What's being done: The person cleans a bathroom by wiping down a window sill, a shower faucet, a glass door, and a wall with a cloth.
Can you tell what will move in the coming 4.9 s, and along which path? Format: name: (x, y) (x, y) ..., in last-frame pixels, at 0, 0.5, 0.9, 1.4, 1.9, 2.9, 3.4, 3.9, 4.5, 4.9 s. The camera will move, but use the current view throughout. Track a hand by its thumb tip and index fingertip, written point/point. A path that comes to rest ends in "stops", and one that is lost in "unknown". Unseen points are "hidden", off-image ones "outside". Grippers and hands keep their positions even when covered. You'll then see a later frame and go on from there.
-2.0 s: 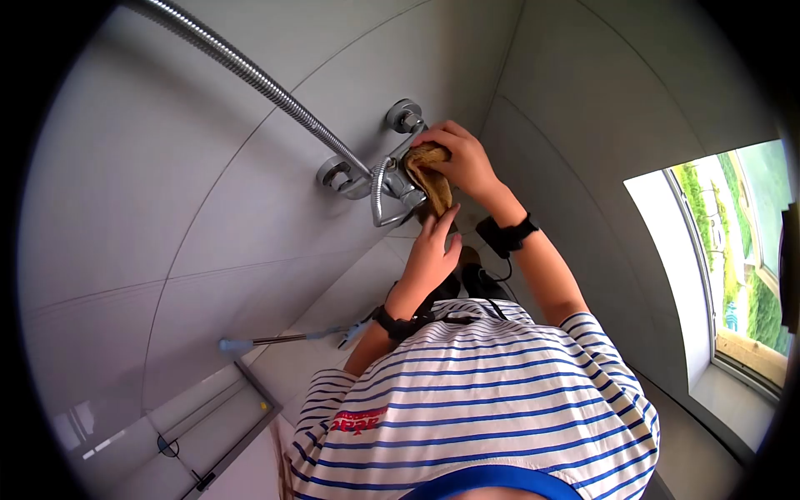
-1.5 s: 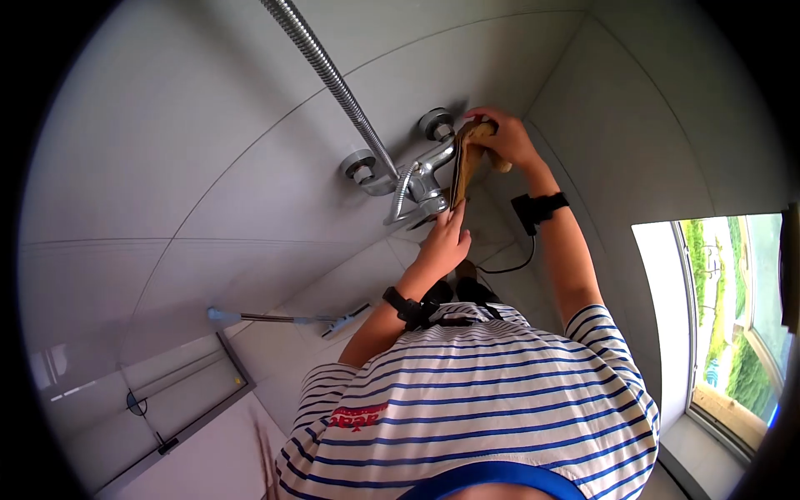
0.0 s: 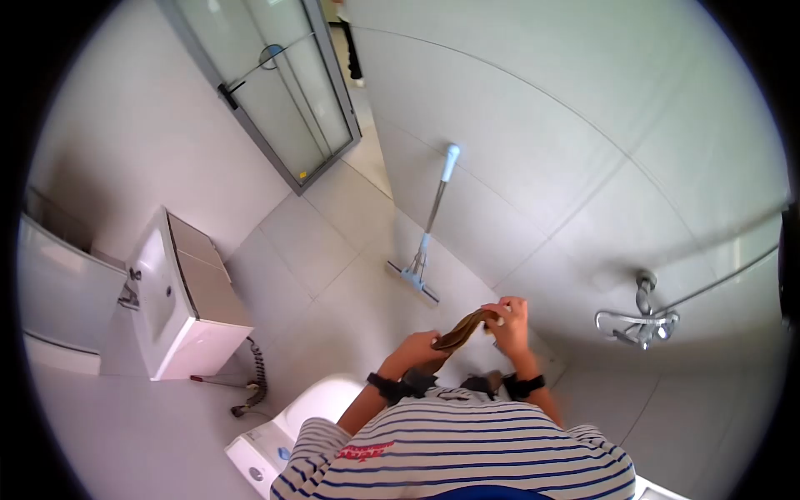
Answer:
mustard brown cleaning cloth: (465, 330) (308, 327) (317, 304) (280, 249) (250, 226) (229, 117) (229, 96) (231, 96) (235, 96) (244, 92)
left hand: (449, 353)/(439, 340) (337, 308)/(340, 319) (301, 290)/(309, 298) (255, 259)/(263, 266) (234, 231)/(242, 237) (218, 128)/(221, 130) (225, 103)/(229, 102) (230, 94)/(235, 97) (240, 96)/(238, 100) (245, 100)/(246, 103)
right hand: (487, 318)/(484, 309) (336, 329)/(350, 330) (310, 303)/(319, 304) (297, 233)/(311, 239) (253, 204)/(262, 210) (239, 108)/(239, 109) (228, 95)/(231, 89) (229, 93)/(228, 89) (233, 90)/(232, 86) (246, 85)/(248, 80)

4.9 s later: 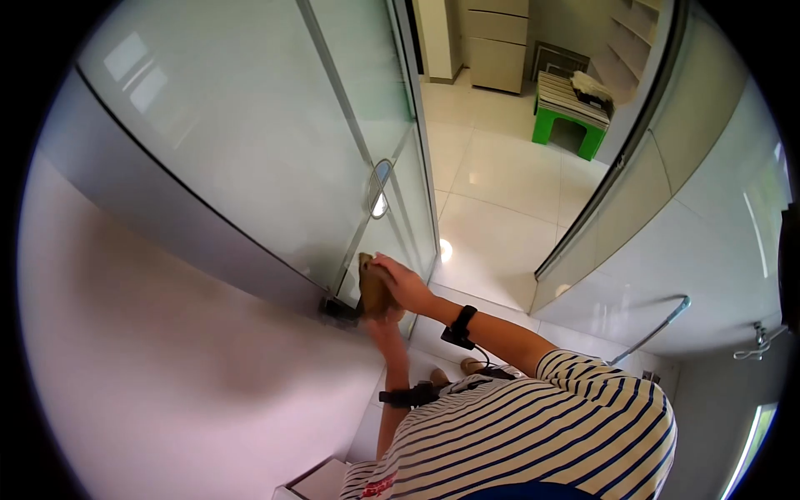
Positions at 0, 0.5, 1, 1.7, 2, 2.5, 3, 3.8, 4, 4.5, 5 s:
mustard brown cleaning cloth: (374, 289) (465, 314) (624, 267) (676, 211) (653, 235) (638, 244) (627, 247) (675, 223) (640, 251) (611, 288) (628, 373)
left hand: (389, 307)/(378, 304) (446, 322)/(449, 324) (592, 271)/(593, 267) (662, 216)/(671, 206) (639, 235)/(643, 225) (626, 250)/(628, 238) (612, 262)/(612, 245) (655, 241)/(664, 228) (622, 269)/(631, 259) (583, 303)/(589, 290) (584, 361)/(597, 352)
right hand: (380, 276)/(375, 262) (478, 306)/(476, 288) (630, 282)/(637, 260) (664, 211)/(677, 198) (640, 231)/(650, 221) (625, 241)/(631, 231) (621, 248)/(625, 232) (679, 236)/(688, 216) (649, 263)/(657, 241) (617, 295)/(625, 274) (615, 373)/(624, 360)

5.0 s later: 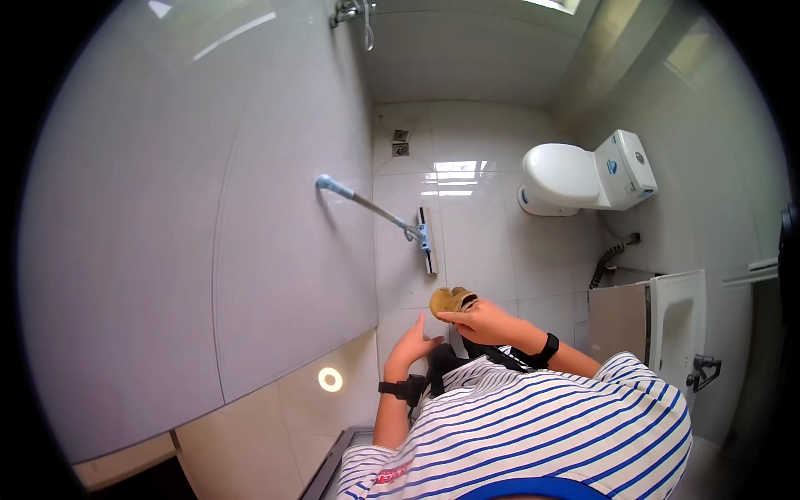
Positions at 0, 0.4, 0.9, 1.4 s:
mustard brown cleaning cloth: (451, 301) (520, 249) (558, 196) (523, 102)
left hand: (440, 339)/(420, 312) (520, 276)/(515, 252) (549, 213)/(539, 194) (516, 116)/(517, 110)
right hand: (458, 325)/(438, 316) (524, 262)/(512, 244) (561, 206)/(551, 186) (528, 105)/(520, 91)

